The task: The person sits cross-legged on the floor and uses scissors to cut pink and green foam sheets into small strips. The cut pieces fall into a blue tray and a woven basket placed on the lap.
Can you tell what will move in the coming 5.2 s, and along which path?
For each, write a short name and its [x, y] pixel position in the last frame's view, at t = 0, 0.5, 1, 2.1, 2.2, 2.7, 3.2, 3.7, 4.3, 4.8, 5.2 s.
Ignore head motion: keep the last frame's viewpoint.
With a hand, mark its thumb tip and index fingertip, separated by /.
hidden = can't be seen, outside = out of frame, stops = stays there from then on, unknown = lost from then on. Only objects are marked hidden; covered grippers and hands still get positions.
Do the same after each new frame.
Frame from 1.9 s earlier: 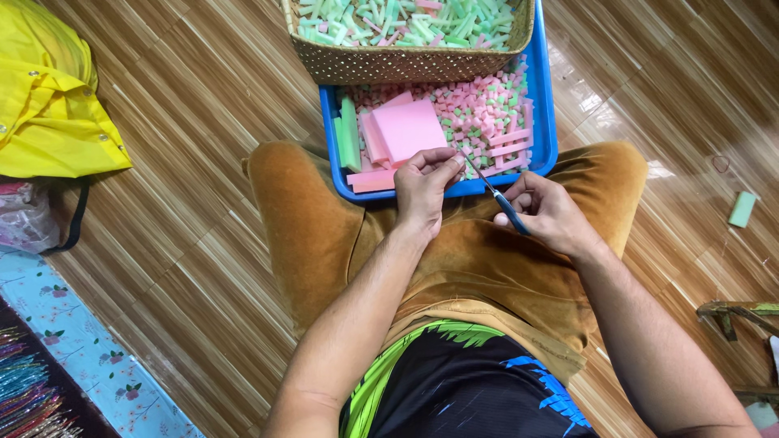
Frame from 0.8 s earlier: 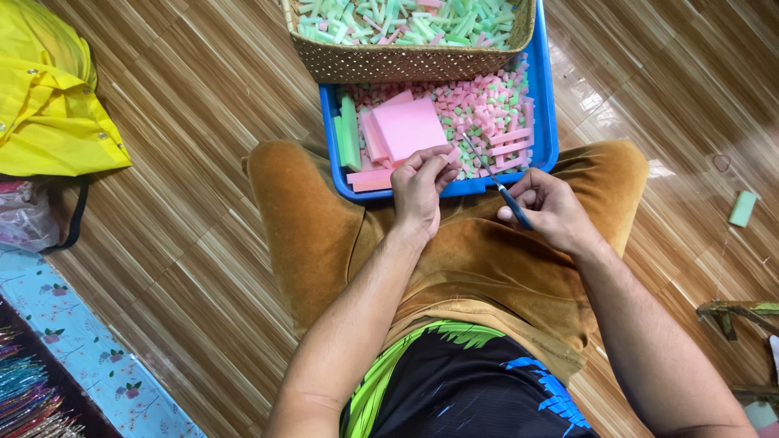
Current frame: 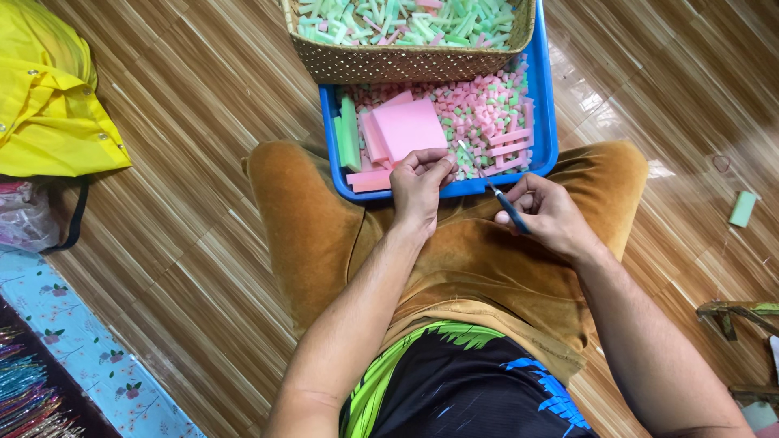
blue-handled scissors: [497, 192] [540, 176] [550, 176] [521, 182] [518, 183] [505, 188] [503, 188] [500, 194] [503, 192] [498, 195] [498, 197]
pink foam strip: [509, 136] [509, 136] [515, 130] [473, 118] [471, 118] [467, 146] [464, 149] [464, 152] [463, 150] [461, 157] [459, 156]
left hand: [450, 157]/[445, 153] [503, 130]/[503, 122] [500, 129]/[509, 122] [468, 128]/[467, 119] [464, 132]/[464, 122] [465, 150]/[461, 144] [459, 158]/[457, 148] stops
right hand: [499, 216]/[509, 204] [538, 200]/[545, 189] [548, 197]/[551, 190] [520, 204]/[527, 191] [517, 205]/[524, 192] [506, 211]/[514, 199] [507, 211]/[517, 201] [502, 218]/[512, 204] [505, 216]/[513, 203] [500, 217]/[511, 206] [499, 222]/[509, 207]

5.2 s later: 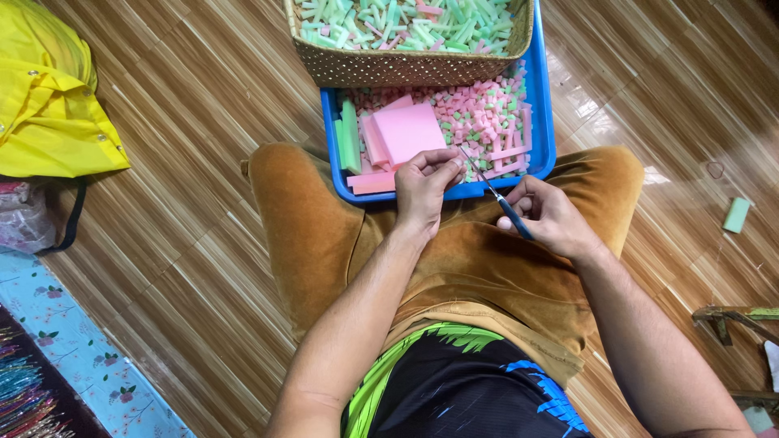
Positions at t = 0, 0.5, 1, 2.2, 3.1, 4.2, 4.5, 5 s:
blue-handled scissors: [499, 198] [500, 195] [497, 198] [498, 193] [504, 192] [557, 178] [539, 184] [512, 188]
pink foam strip: [509, 152] [509, 152] [509, 152] [509, 152] [509, 152] [525, 131] [510, 124] [472, 148]
left hand: [457, 160]/[456, 153] [461, 161]/[458, 157] [459, 161]/[458, 155] [453, 159]/[452, 154] [459, 159]/[452, 153] [523, 136]/[522, 128] [501, 134]/[499, 127] [463, 155]/[464, 147]
right hand: [500, 223]/[510, 209] [502, 218]/[513, 208] [497, 220]/[506, 209] [498, 215]/[508, 205] [503, 216]/[514, 205] [555, 201]/[558, 193] [537, 207]/[547, 192] [512, 212]/[519, 198]

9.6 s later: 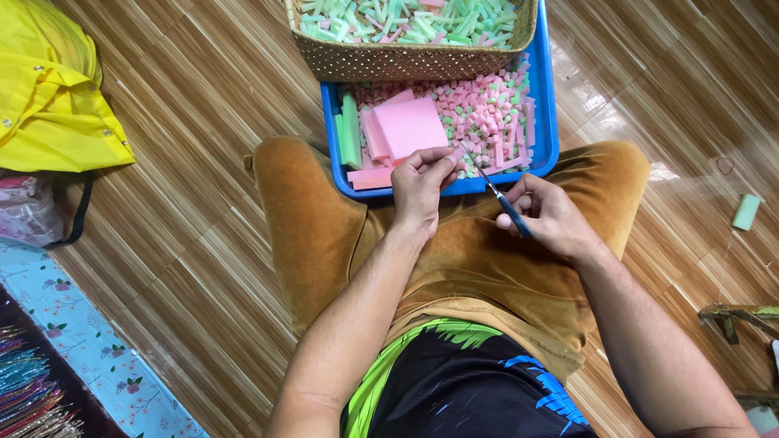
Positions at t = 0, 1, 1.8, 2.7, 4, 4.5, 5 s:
blue-handled scissors: [498, 195] [493, 195] [524, 171] [581, 162] [567, 164] [529, 179] [509, 191]
pink foam strip: hidden hidden hidden hidden [507, 129] [474, 131] [461, 146]
left hand: [452, 156]/[451, 151] [455, 158]/[447, 151] [488, 142]/[485, 134] [536, 127]/[538, 114] [503, 135]/[500, 127] [473, 135]/[472, 126] [459, 148]/[455, 143]
right hand: [499, 220]/[509, 207] [493, 218]/[504, 206] [523, 195]/[534, 178] [572, 188]/[565, 171] [563, 187]/[555, 185] [525, 205]/[528, 205] [508, 216]/[515, 221]

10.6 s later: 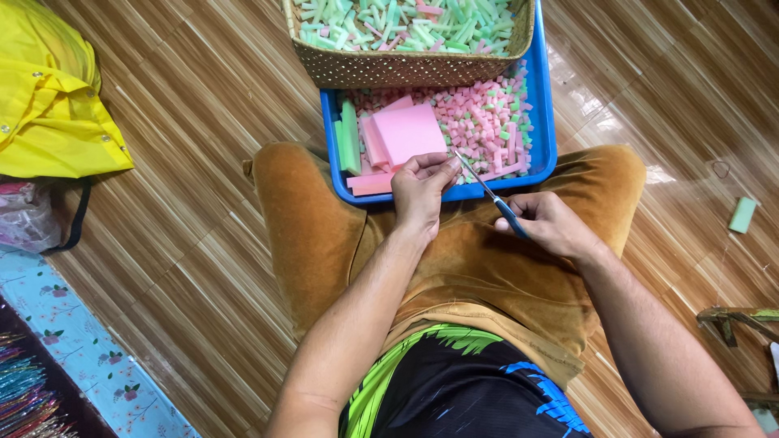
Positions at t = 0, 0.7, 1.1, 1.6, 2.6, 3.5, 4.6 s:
blue-handled scissors: [495, 200] [557, 174] [557, 174] [557, 173] [527, 180] [503, 190] [502, 193]
pink foam strip: hidden hidden hidden [513, 128] [477, 122] [464, 150] [461, 155]
left hand: [454, 162]/[445, 158] [512, 135]/[524, 119] [511, 138]/[519, 123] [501, 134]/[504, 126] [472, 129]/[472, 124] [461, 153]/[458, 149] [459, 156]/[456, 150]
right hand: [497, 225]/[515, 232] [550, 198]/[543, 196] [553, 199]/[543, 194] [550, 197]/[538, 191] [524, 206]/[533, 212] [505, 216]/[523, 223] [505, 218]/[522, 229]

